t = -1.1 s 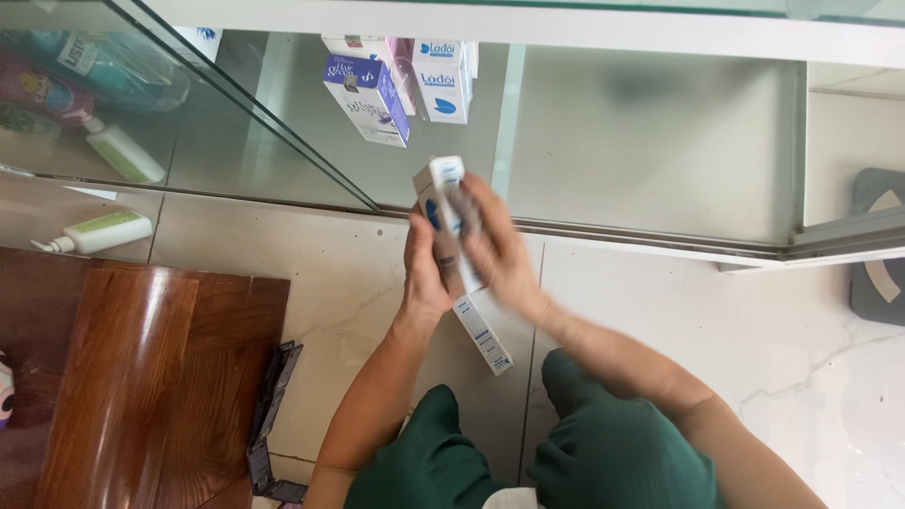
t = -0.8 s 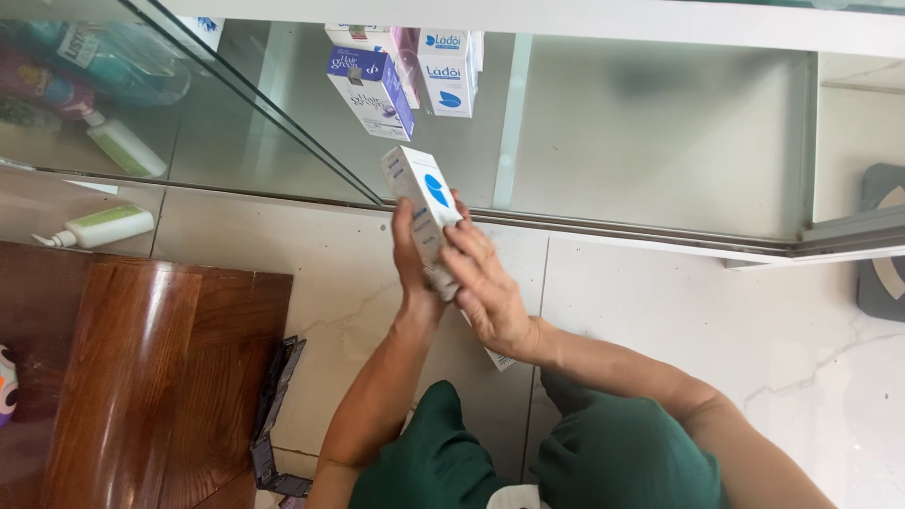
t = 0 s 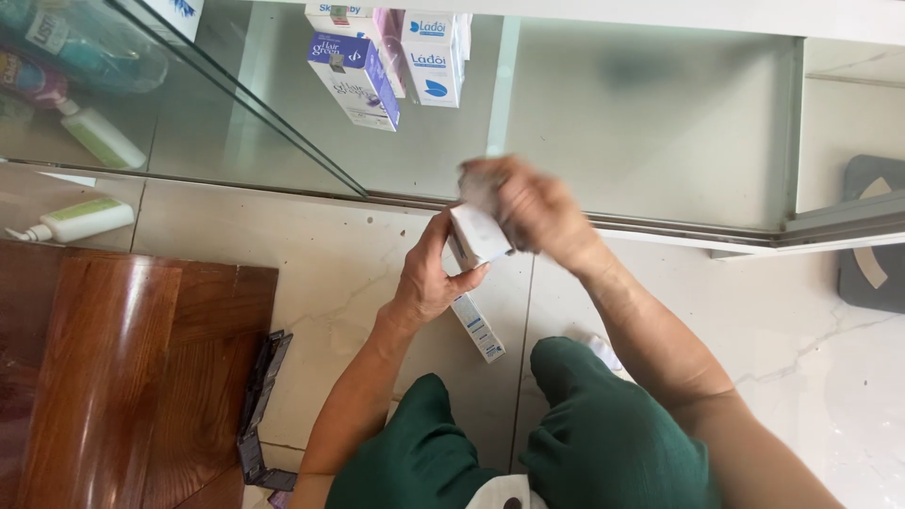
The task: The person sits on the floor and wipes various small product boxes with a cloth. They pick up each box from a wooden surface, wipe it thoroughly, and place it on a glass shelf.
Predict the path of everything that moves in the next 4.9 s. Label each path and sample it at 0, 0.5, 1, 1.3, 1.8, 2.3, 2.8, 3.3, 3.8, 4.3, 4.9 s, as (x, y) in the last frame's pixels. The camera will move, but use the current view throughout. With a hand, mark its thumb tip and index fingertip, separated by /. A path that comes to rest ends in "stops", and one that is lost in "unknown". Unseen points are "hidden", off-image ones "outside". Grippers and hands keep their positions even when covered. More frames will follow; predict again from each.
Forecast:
white Ladoi box with blue leaf logo: (477, 236) (419, 151) (422, 89) (425, 103) (425, 103) (424, 85) (432, 87) stops
white Ladoi box with blue leaf logo: (478, 327) (478, 327) (478, 327) (473, 299) (488, 307) (508, 327) (674, 186) (829, 119) outside (685, 71) (648, 85)
small grey cloth: (484, 189) (548, 220) (518, 282) (471, 320) (494, 304) (531, 303) (581, 179) (641, 91) (625, 94) (534, 213) (523, 216)
left hand: (483, 264)/(452, 202) (449, 171)/(394, 144) (455, 105)/(399, 92) (449, 160)/(389, 135) (450, 194)/(405, 167) (458, 117)/(407, 101) (519, 150)/(538, 147) (584, 153)/(601, 149) (592, 173)/(594, 148) (504, 149)/(524, 113) (506, 159)/(525, 133)
right hand: (514, 177)/(483, 173) (555, 187)/(537, 190) (510, 287)/(510, 277) (466, 346)/(477, 299) (495, 329)/(500, 292) (522, 329)/(521, 287) (553, 196)/(573, 152) (672, 53)/(683, 6) (652, 79)/(647, 57) (568, 205)/(571, 157) (536, 221)/(547, 171)

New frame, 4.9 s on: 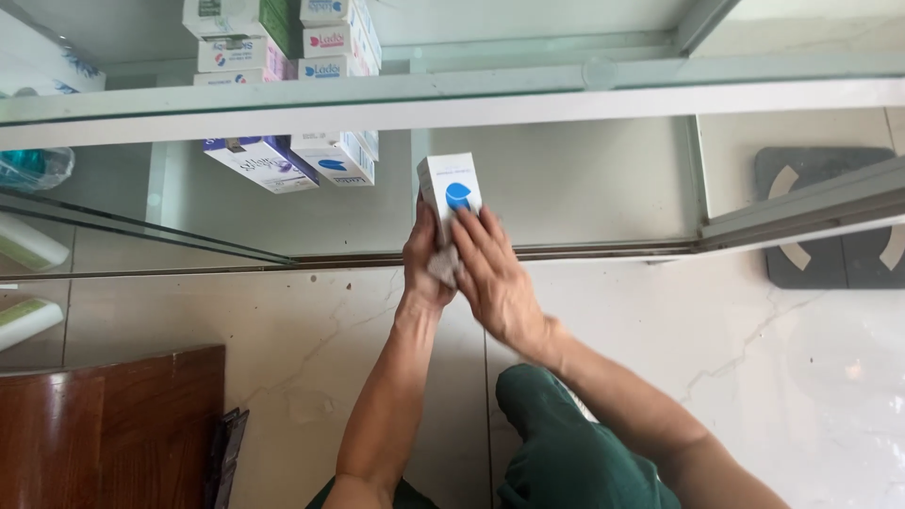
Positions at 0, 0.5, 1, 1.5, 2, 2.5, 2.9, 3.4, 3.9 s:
white Ladoi box with blue leaf logo: (452, 205) (486, 227) (444, 208) (443, 208) (460, 213) (478, 205) (446, 212) (451, 243) (440, 223)
small grey cloth: (444, 266) (458, 185) (472, 211) (450, 194) (526, 171) (519, 158) (456, 253) (464, 263) (471, 273)
left hand: (421, 210)/(440, 179) (505, 247)/(472, 193) (445, 191)/(427, 158) (441, 198)/(437, 180) (450, 211)/(401, 196) (466, 231)/(433, 197) (423, 212)/(457, 202) (428, 210)/(458, 192) (406, 217)/(427, 203)
right hand: (460, 268)/(459, 220) (471, 146)/(465, 156) (488, 199)/(480, 162) (467, 202)/(460, 161) (538, 167)/(522, 167) (511, 153)/(514, 132) (447, 251)/(449, 216) (445, 207)/(436, 156) (479, 276)/(478, 236)

